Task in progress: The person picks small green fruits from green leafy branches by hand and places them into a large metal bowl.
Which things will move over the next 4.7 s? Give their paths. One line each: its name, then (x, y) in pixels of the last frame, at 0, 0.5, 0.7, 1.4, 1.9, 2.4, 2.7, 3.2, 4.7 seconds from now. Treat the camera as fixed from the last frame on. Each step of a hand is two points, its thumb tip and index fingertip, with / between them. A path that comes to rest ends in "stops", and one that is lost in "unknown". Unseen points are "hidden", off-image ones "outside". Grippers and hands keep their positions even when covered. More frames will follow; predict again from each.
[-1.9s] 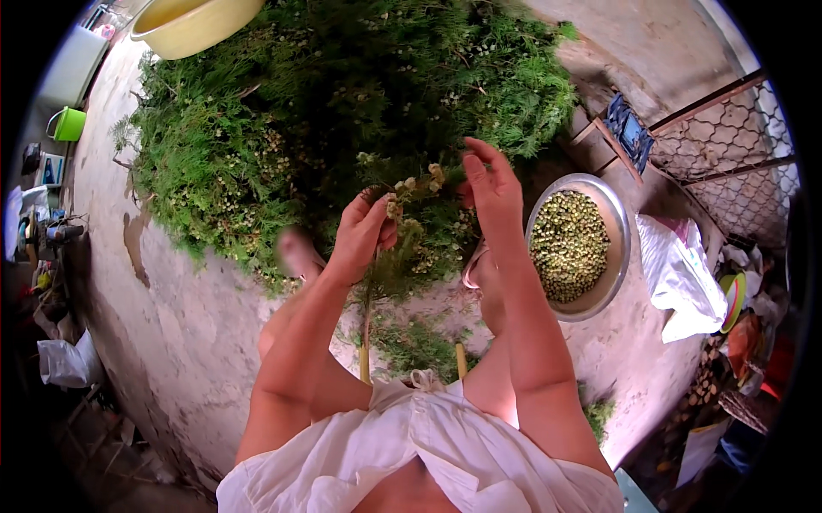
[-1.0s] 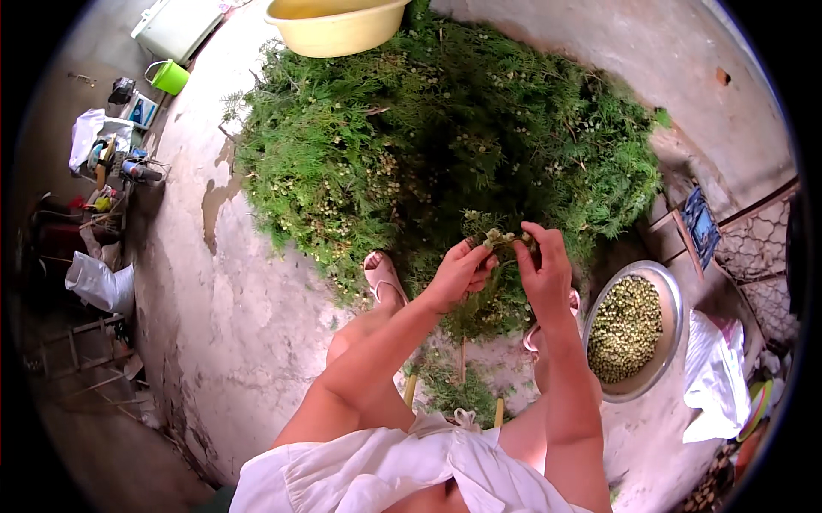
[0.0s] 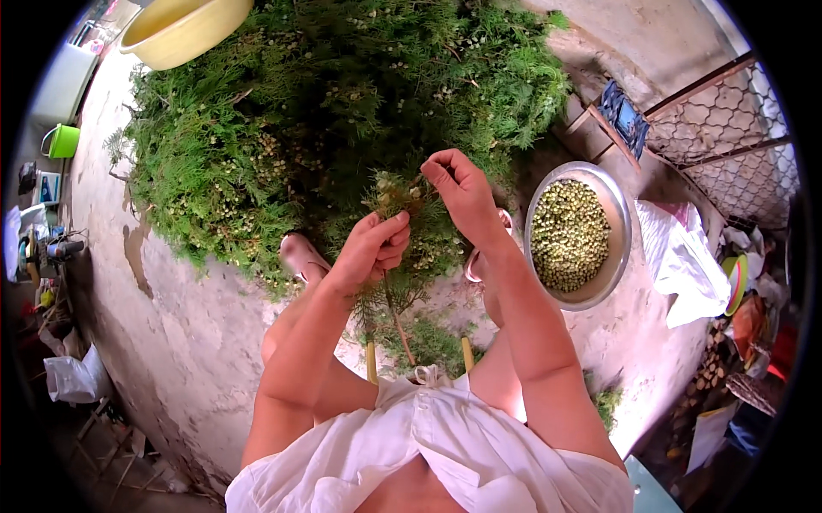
green leafy branch with fruits: (396, 228) (409, 225) (401, 229) (395, 227) (392, 232) (385, 238) (382, 240) (386, 234) (390, 220)
left hand: (404, 213)/(391, 235) (422, 218)/(406, 239) (414, 221)/(400, 241) (398, 208)/(384, 237) (389, 218)/(374, 250) (387, 214)/(373, 235) (392, 219)/(382, 234) (385, 213)/(375, 232) (391, 197)/(398, 199)
right hand: (426, 167)/(430, 171) (454, 157)/(450, 161) (520, 131)/(506, 136) (437, 177)/(431, 178) (451, 168)/(438, 159) (409, 209)/(394, 200) (406, 217)/(389, 205) (455, 154)/(445, 151) (400, 204)/(405, 188)

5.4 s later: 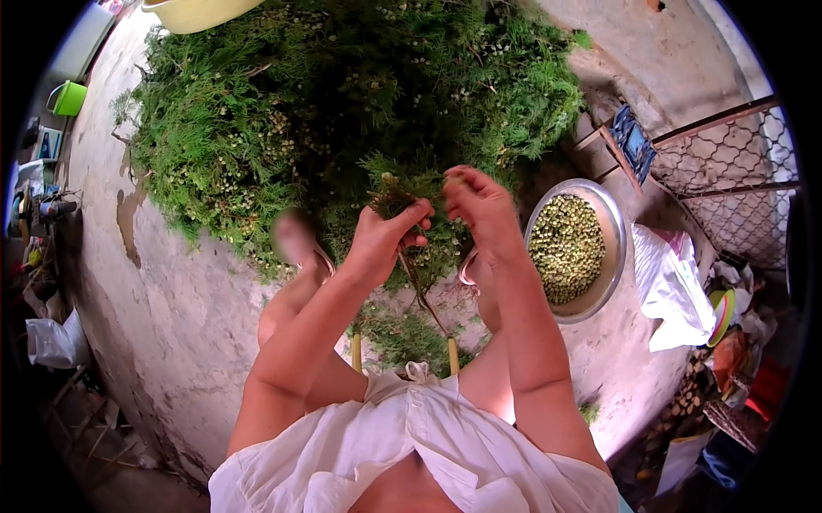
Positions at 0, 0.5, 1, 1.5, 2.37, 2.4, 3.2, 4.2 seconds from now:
green leafy branch with fruits: (401, 212) (414, 224) (408, 223) (404, 225) (356, 204) (356, 203) hidden hidden
green leafy branch with fruits: hidden hidden hidden hidden hidden hidden (413, 152) (377, 142)
left hand: (420, 202)/(422, 202) (423, 212)/(422, 207) (413, 206)/(417, 210) (416, 210)/(418, 218) (327, 166)/(347, 169) (328, 165)/(348, 169) (324, 166)/(390, 168) (369, 168)/(379, 158)
right hand: (469, 178)/(465, 167) (505, 153)/(487, 168) (429, 187)/(432, 166) (431, 195)/(430, 190) (589, 219)/(603, 203) (582, 212)/(596, 196) (396, 229)/(390, 213) (434, 216)/(426, 189)

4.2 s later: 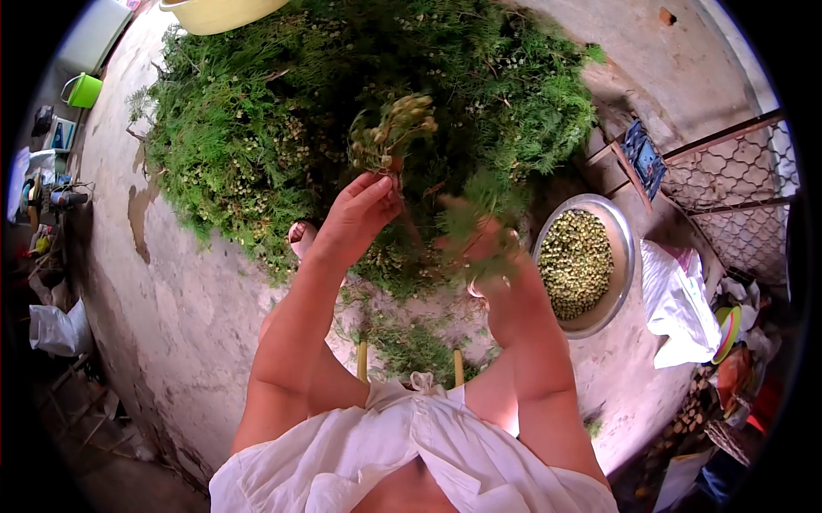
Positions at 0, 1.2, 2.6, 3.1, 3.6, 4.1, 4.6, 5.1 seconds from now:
green leafy branch with fruits: (390, 154) (423, 196) (419, 235) (424, 233) (414, 228) (442, 211) (437, 210) (426, 216)
left hand: (382, 179)/(392, 169) (422, 212)/(416, 208) (403, 222)/(407, 217) (409, 218)/(404, 222) (413, 200)/(412, 212) (425, 207)/(415, 194) (428, 212)/(425, 187) (416, 214)/(417, 204)
right hand: (444, 228)/(437, 201) (431, 204)/(428, 202) (416, 218)/(421, 198) (421, 216)/(420, 202) (467, 187)/(458, 185) (494, 176)/(482, 176) (469, 185)/(478, 179) (442, 207)/(456, 196)

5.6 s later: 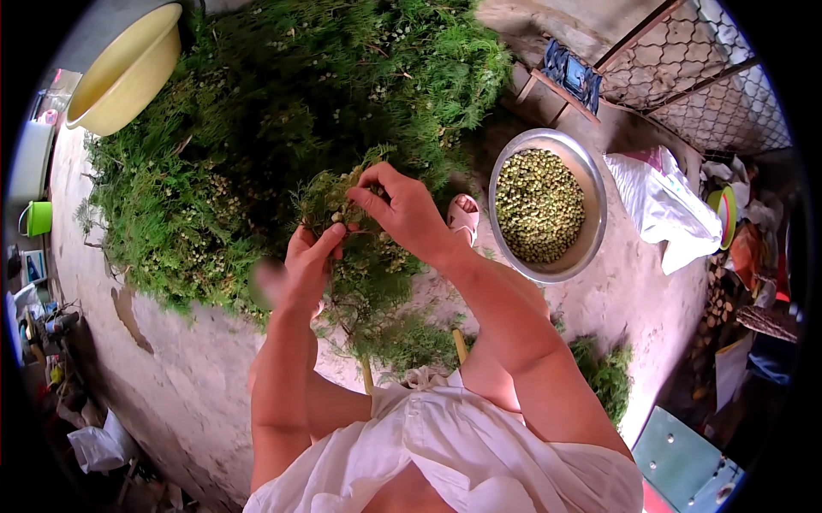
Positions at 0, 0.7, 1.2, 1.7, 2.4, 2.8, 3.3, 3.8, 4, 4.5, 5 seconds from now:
green leafy branch with fruits: (347, 224) (329, 236) (330, 262) (320, 267) (347, 231) (354, 193) (353, 185) (346, 181) (352, 177) (353, 172) (349, 184)
left hand: (338, 227)/(338, 216) (308, 237)/(309, 227) (295, 270)/(296, 256) (266, 293)/(272, 270) (321, 244)/(326, 222) (304, 205)/(309, 187) (330, 190)/(326, 180) (325, 190)/(325, 182) (331, 189)/(326, 182) (336, 186)/(335, 180) (331, 197)/(335, 193)
right hand: (354, 196)/(366, 187) (465, 116)/(456, 123) (556, 157)/(549, 154) (618, 239)/(603, 232) (521, 322)/(526, 320) (567, 192)/(568, 194) (576, 74)/(589, 82) (568, 83)/(585, 91) (568, 85)/(585, 94) (571, 78)/(582, 86) (588, 92)/(587, 97)

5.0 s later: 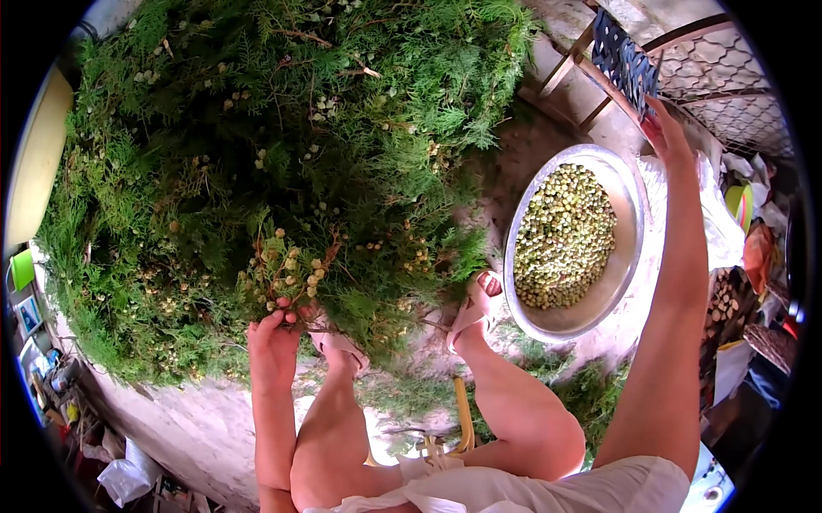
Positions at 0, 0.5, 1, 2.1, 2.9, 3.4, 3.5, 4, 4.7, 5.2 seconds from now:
green leafy branch with fruits: (298, 282) (300, 283) (289, 287) (289, 319) outside (404, 473) (401, 473) (395, 481) (393, 439) (382, 477)
smartphone: (652, 82) (539, 101) (552, 92) (557, 100) stops
left hand: (276, 312)/(280, 302) (276, 316)/(280, 306) (266, 317)/(267, 310) (262, 356)/(257, 333) outside/(407, 510) (373, 468)/(381, 449) (376, 466)/(383, 445) (380, 459)/(389, 455) (360, 444)/(366, 437) (366, 477)/(372, 468)
right hand: (650, 102)/(643, 104) (511, 127)/(510, 133) (520, 109)/(562, 118) (525, 198)/(532, 173) outside (400, 481)/(403, 488) (401, 482)/(408, 483) (397, 494)/(404, 477) (652, 386)/(627, 353) (431, 486)/(445, 453)

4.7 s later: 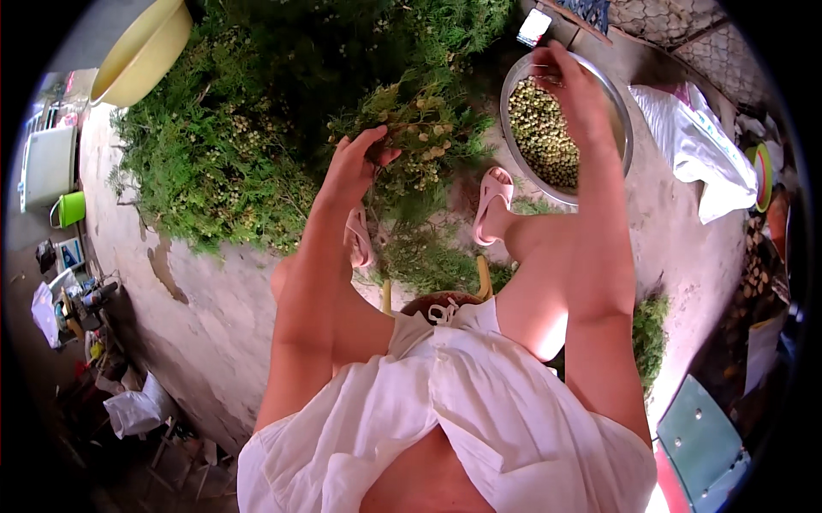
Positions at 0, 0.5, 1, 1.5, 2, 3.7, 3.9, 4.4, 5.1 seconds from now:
green leafy branch with fruits: (401, 139) (386, 138) (376, 132) (373, 137) (384, 135) (370, 116) (368, 118) (365, 123) (369, 151)
left hand: (377, 130)/(382, 136) (375, 130)/(381, 138) (358, 130)/(364, 132) (363, 131)/(366, 131) (378, 137)/(379, 143) (359, 115)/(368, 118) (358, 117)/(365, 119) (357, 118)/(361, 125) (367, 147)/(366, 164)
right hand: (549, 53)/(534, 57) (418, 128)/(431, 119) (386, 110)/(384, 98) (401, 116)/(400, 102) (429, 133)/(432, 122) (386, 112)/(390, 92) (387, 105)/(395, 82) (387, 117)/(387, 95) (400, 139)/(398, 124)

